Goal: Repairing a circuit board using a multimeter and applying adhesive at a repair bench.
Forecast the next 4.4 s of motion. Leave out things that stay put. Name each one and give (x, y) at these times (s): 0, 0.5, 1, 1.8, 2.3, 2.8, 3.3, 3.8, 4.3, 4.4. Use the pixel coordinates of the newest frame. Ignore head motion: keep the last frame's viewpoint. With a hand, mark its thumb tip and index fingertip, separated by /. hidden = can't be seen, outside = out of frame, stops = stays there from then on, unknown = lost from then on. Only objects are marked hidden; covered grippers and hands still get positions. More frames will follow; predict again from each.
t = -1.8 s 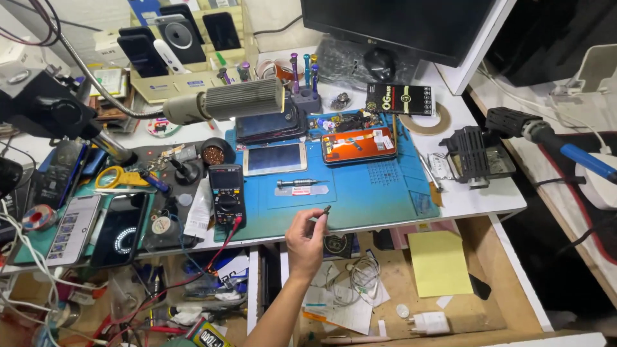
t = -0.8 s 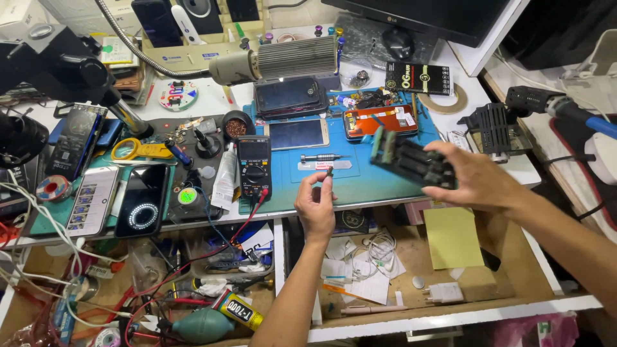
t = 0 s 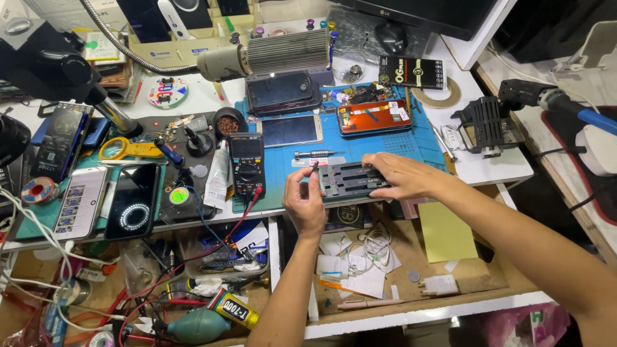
small green circuit board: (315, 167) (305, 166) (297, 164) (358, 183) (362, 183) (339, 172) (324, 171) stops
dark slotted circuit board holder: (354, 180) (346, 180) (372, 148) (381, 152) (387, 145) (369, 154) (360, 172) (357, 182) (354, 179) (353, 178)
left hand: (314, 174)/(312, 172) (305, 172)/(303, 170) (300, 171)/(298, 169) (360, 184)/(358, 181) (360, 185)/(359, 183) (341, 176)/(339, 173) (323, 176)/(321, 174) (321, 178)/(318, 178) stops
right hand: (373, 195)/(364, 163) (353, 202)/(337, 163) (366, 174)/(371, 125) (380, 134)/(401, 140) (379, 129)/(416, 121) (382, 140)/(406, 139) (396, 173)/(403, 168) (391, 191)/(396, 185) (384, 191)/(393, 184) (383, 190)/(391, 184)

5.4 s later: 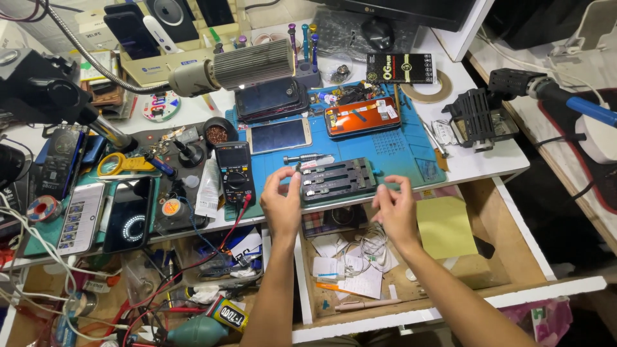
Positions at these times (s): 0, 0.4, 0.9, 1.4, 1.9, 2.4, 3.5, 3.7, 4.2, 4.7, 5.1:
small green circuit board: (297, 169) (362, 198) (366, 199) (376, 208) (376, 212) (372, 211) (367, 207) (366, 207) (365, 207) (366, 202) (364, 200)
left hand: (299, 178)/(298, 175) (359, 198)/(355, 197) (365, 204)/(362, 198) (370, 203)/(373, 210) (369, 205)/(373, 213) (368, 206)/(371, 194) (373, 211)/(372, 207) (374, 211)/(372, 207) (372, 211)/(371, 207) (360, 207)/(361, 190) (356, 207)/(355, 195)
right hand: (380, 190)/(383, 184) (370, 205)/(364, 214) (373, 203)/(372, 218) (385, 199)/(366, 203) (384, 203)/(374, 207) (375, 204)/(374, 214) (379, 214)/(376, 215) (378, 215)/(375, 215) (375, 215)/(373, 214) (379, 201)/(375, 210) (378, 199)/(373, 207)

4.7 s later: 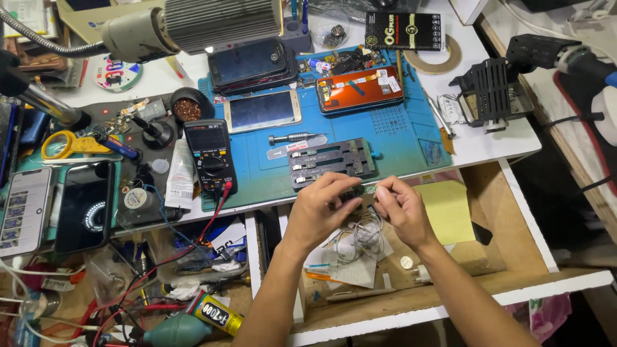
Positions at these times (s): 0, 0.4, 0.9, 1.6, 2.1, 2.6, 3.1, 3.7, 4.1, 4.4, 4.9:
small green circuit board: (364, 191) (362, 188) (333, 173) (338, 175) (339, 176) (338, 176) (337, 176) (350, 186) hidden hidden hidden
left hand: (359, 198)/(360, 179) (354, 197)/(353, 184) (327, 179)/(323, 170) (332, 182)/(328, 174) (332, 182)/(328, 174) (331, 183)/(328, 174) (330, 183)/(326, 174) (352, 193)/(350, 182) (294, 174)/(287, 184) (299, 184)/(295, 181) (299, 183)/(289, 193)
right hand: (379, 189)/(373, 199) (377, 187)/(371, 195) (378, 183)/(369, 178) (380, 153)/(375, 145) (376, 159)/(373, 147) (375, 160)/(373, 151) (379, 159)/(375, 152) (355, 188)/(355, 187) (374, 165)/(372, 175) (374, 164)/(373, 173) (374, 162)/(373, 170)

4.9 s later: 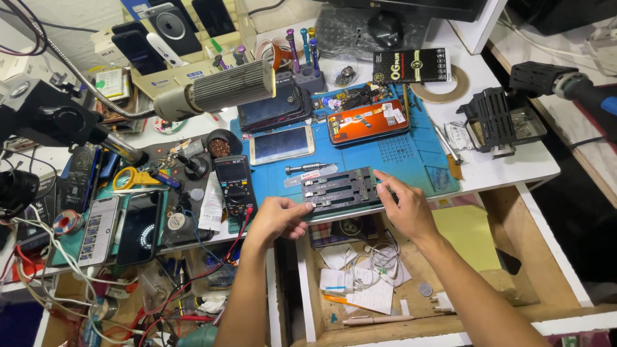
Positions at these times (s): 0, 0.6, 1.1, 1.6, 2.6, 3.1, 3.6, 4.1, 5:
left hand: (311, 207)/(304, 217) (323, 204)/(302, 215) (329, 204)/(303, 219) (370, 210)/(371, 194) (353, 203)/(350, 197) stops
right hand: (379, 188)/(379, 195) (377, 181)/(376, 191) (379, 182)/(377, 191) (374, 197)/(380, 207) (384, 192)/(381, 181) (386, 186)/(382, 174) (386, 190)/(385, 171) (389, 191)/(384, 175) (389, 192)/(383, 176)

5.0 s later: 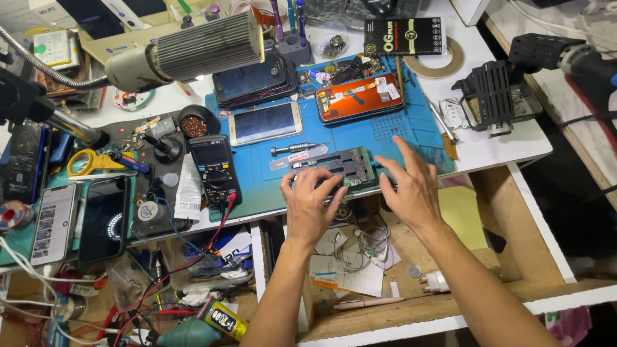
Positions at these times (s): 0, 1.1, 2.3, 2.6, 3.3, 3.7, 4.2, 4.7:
small green circuit board: (352, 181) (350, 180) (352, 181) (352, 182) (351, 180) (357, 189) (364, 183) (365, 183)
left hand: (345, 188)/(341, 181) (345, 187)/(341, 181) (346, 188)/(342, 180) (346, 188)/(342, 180) (346, 187)/(340, 180) (357, 197)/(351, 185) (321, 179)/(295, 159) (314, 180)/(293, 157)
right hand: (384, 175)/(377, 159) (386, 176)/(377, 157) (382, 177)/(372, 160) (381, 178)/(373, 159) (380, 177)/(373, 157) (362, 187)/(359, 194) (373, 175)/(364, 182) (374, 174)/(366, 182)

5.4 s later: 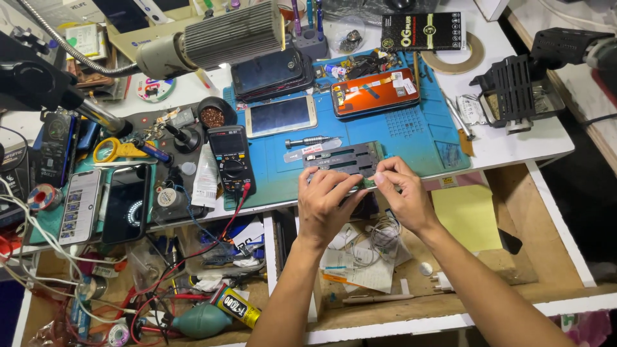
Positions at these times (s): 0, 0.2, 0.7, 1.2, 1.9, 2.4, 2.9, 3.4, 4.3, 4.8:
left hand: (365, 189)/(361, 178) (351, 182)/(346, 174) stops
right hand: (379, 174)/(367, 182) (396, 164)/(388, 148) (392, 173)/(387, 157) (395, 171)/(391, 151) (399, 174)/(391, 150) (398, 173)/(390, 151) (400, 178)/(388, 161) (401, 175)/(389, 153) stops

